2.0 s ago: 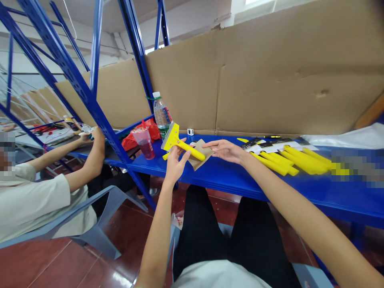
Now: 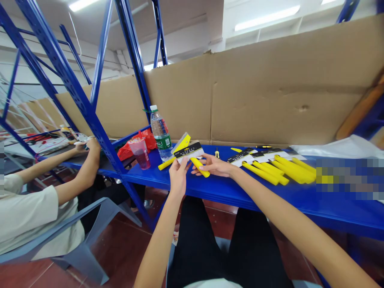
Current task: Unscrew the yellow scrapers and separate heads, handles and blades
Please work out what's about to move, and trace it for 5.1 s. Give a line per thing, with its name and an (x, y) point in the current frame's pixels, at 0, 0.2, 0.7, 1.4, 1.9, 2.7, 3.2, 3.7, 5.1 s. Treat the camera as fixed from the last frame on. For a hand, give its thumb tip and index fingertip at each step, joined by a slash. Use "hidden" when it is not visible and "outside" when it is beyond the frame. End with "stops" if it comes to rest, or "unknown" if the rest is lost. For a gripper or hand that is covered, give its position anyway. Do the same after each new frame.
yellow scraper: (194, 159) (192, 163) (202, 159) (198, 153) (203, 161) (262, 166) (253, 169) (246, 171) (246, 171)
black and white packaging card: (188, 152) (182, 150) (191, 147) (190, 148) (189, 150) (229, 156) (232, 157) (235, 158) (235, 158)
yellow scraper: (167, 163) (167, 163) (167, 163) (167, 163) (167, 163) (167, 163) (174, 162) (177, 155) (196, 143)
left hand: (187, 157)/(186, 156) (180, 155)/(180, 156) (190, 157)/(187, 154) (194, 159)/(189, 151) (187, 157)/(184, 154) (184, 162)/(183, 160) (175, 166)/(175, 162) (176, 163)/(174, 158) (187, 158)/(191, 158)
right hand: (200, 169)/(193, 158) (202, 174)/(192, 162) (201, 158)/(196, 152) (197, 160)/(199, 146) (196, 164)/(192, 152) (229, 161)/(228, 155) (217, 154)/(220, 151) (200, 153)/(199, 152) (235, 150)/(236, 148)

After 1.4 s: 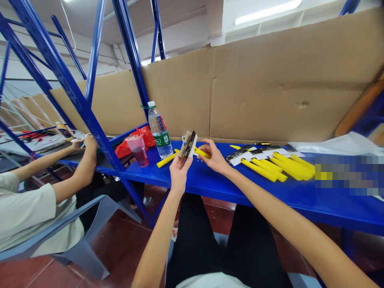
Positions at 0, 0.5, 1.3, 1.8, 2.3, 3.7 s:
yellow scraper: (197, 150) (202, 158) (261, 163) (252, 166) (245, 168) (245, 168)
black and white packaging card: (189, 145) (188, 147) (228, 153) (231, 154) (235, 156) (235, 156)
yellow scraper: (166, 160) (166, 160) (166, 160) (173, 159) (175, 153) (192, 144)
left hand: (193, 156)/(188, 148) (186, 154)/(183, 151) (183, 160)/(182, 157) (174, 163)/(174, 160) (174, 160)/(173, 155) (186, 156)/(190, 156)
right hand: (196, 157)/(198, 143) (195, 162)/(191, 149) (229, 158)/(227, 153) (217, 152)/(219, 148) (199, 150)/(198, 149) (234, 147)/(235, 146)

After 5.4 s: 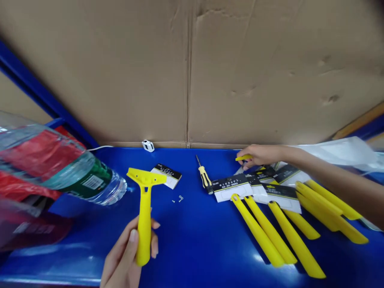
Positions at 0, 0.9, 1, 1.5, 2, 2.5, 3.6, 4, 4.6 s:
yellow scraper: (145, 208) (134, 270) (134, 267) (138, 275) (140, 275) (140, 280) outside outside (140, 286)
small yellow clamp plate: (244, 158) (178, 214) (168, 226) (154, 253) (161, 261) (163, 263) (190, 223) (174, 221) outside
silver scraper blade: (239, 170) (156, 190) (145, 203) (137, 225) (141, 233) (141, 237) (140, 245) stops
left hand: (136, 226)/(146, 216) (142, 248)/(147, 213) (129, 247)/(146, 211) (148, 256)/(148, 226) (145, 254)/(148, 223) (144, 249)/(145, 230) (141, 256)/(138, 241) (141, 257)/(139, 241) (142, 255)/(142, 235)
right hand: (242, 170)/(243, 167) (161, 207)/(172, 194) (153, 218)/(167, 204) (137, 237)/(156, 213) (143, 251)/(158, 220) (143, 254)/(156, 224) (185, 171)/(170, 188) (169, 193)/(174, 182) (147, 252)/(156, 219)

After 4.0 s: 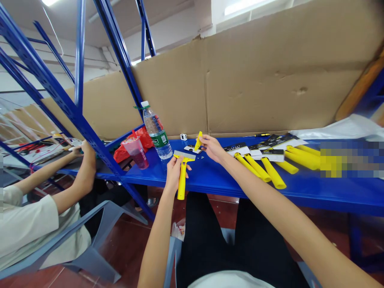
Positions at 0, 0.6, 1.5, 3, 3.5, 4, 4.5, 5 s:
small yellow clamp plate: (199, 141) (185, 151) (181, 156) (185, 157) stops
right hand: (197, 137)/(199, 137) (188, 149)/(191, 147) (184, 157)/(188, 157) stops

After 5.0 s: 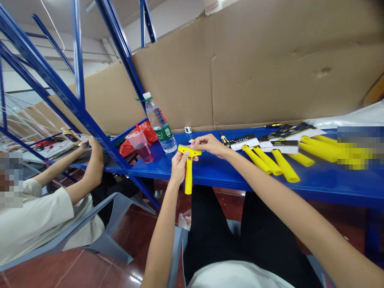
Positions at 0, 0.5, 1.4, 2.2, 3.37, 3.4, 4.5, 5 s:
right hand: (190, 148)/(195, 149) (198, 137)/(200, 141) (209, 150)/(208, 151) (190, 149)/(189, 152) (189, 152)/(192, 147) (189, 152)/(192, 148) (191, 152)/(192, 148) (188, 150)/(192, 151)

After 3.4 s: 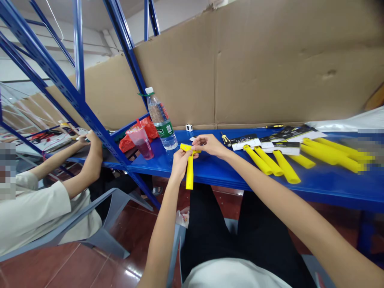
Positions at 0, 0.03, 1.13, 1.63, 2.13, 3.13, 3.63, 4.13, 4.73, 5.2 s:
yellow scraper: (190, 166) (190, 166) (189, 165) (189, 165) (193, 160) (194, 151) (195, 150) (195, 151) (193, 150) (190, 155)
small yellow clamp plate: (188, 149) (188, 149) (188, 148) (189, 148) (192, 145) (196, 144) (197, 144) (196, 144) (197, 140) (191, 138)
left hand: (194, 148)/(192, 148) (194, 148)/(192, 148) (193, 148)/(192, 147) (193, 149)/(193, 147) (197, 155)/(194, 142) (195, 155)/(198, 144) (195, 156)/(201, 147) (194, 156)/(200, 147) (194, 153)/(202, 146) (194, 148)/(193, 141)
right hand: (190, 149)/(194, 145) (191, 150)/(194, 145) (192, 150)/(193, 146) (189, 148)/(193, 148) (193, 144)/(195, 146) (195, 144)/(198, 142) (196, 143)/(195, 141) (195, 144)/(195, 140) (197, 137)/(196, 136) (200, 129)/(200, 135)

